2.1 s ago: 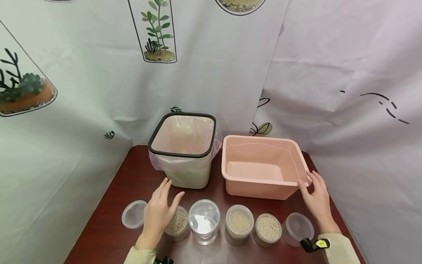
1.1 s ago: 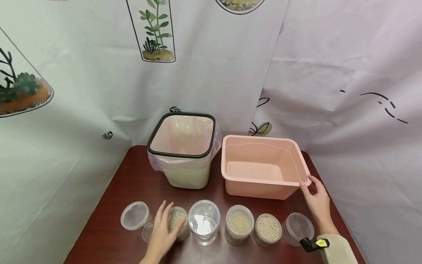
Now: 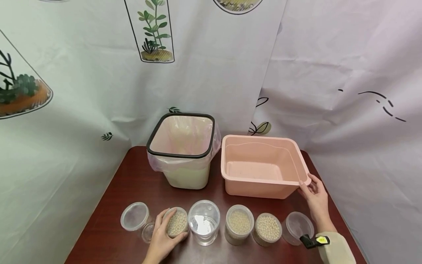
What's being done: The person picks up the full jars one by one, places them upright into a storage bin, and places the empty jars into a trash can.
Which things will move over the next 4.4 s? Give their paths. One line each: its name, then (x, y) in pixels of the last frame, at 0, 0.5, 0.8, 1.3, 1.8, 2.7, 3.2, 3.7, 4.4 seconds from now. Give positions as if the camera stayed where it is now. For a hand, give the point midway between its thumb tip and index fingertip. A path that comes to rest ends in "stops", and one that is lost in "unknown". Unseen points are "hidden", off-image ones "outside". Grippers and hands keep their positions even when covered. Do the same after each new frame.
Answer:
clear jar of soybeans: (177, 224) (176, 224) (175, 223) (174, 219) (172, 212) (189, 189) (201, 178) (210, 171) (221, 163)
left hand: (177, 225) (176, 226) (173, 224) (172, 219) (172, 212) (186, 190) (199, 179) (209, 171) (223, 164)

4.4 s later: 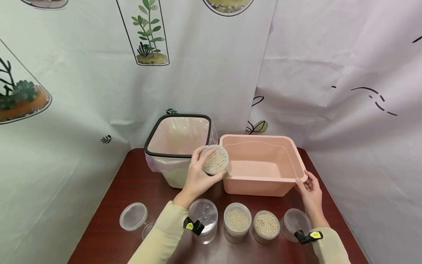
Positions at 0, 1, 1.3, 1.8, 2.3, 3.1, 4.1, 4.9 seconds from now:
clear jar of soybeans: (216, 161) (229, 156) (231, 156) (235, 159) (239, 163) (241, 167) (239, 170) (237, 172)
left hand: (218, 162) (229, 157) (233, 157) (237, 161) (240, 165) (242, 169) (237, 172) (242, 163)

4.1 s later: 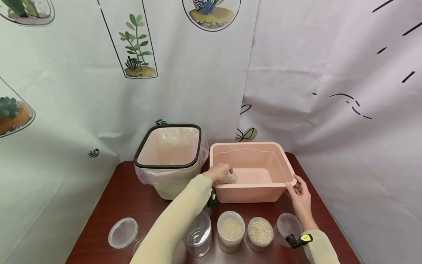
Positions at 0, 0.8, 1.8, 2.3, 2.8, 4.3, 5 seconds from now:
left hand: (228, 179) (232, 170) (234, 181) (237, 198) (240, 215) (236, 234) (239, 232)

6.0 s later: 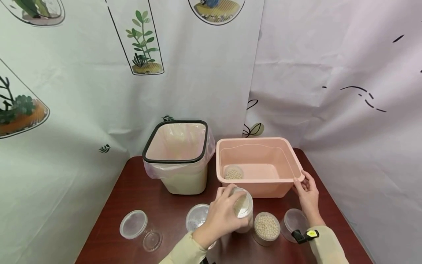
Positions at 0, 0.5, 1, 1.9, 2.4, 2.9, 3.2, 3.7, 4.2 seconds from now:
clear jar of rice: (241, 208) (244, 202) (246, 192) (250, 169) (252, 158) (254, 156) (256, 158) (256, 160) (256, 165)
left hand: (246, 210) (248, 203) (249, 191) (250, 164) (252, 155) (255, 153) (259, 155) (260, 160) (260, 166)

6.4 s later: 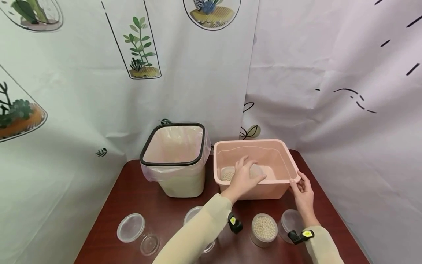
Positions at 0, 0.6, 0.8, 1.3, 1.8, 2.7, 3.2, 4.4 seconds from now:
clear jar of soybeans: (264, 230) (264, 230) (264, 230) (264, 230) (264, 230) (265, 228) (265, 228) (265, 215)
left hand: (260, 170) (261, 182) (265, 190) (265, 208) (263, 220) (268, 235) (268, 234) (267, 220)

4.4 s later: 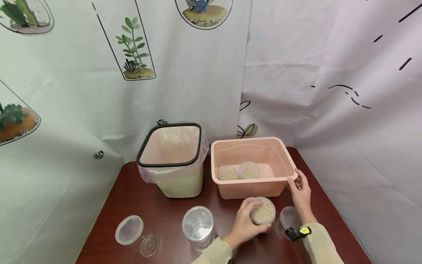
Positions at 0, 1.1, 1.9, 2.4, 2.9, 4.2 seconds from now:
clear jar of soybeans: (262, 213) (267, 196) (270, 177) (272, 169) (274, 165) (276, 165)
left hand: (265, 218) (270, 200) (274, 179) (275, 171) (277, 167) (278, 166)

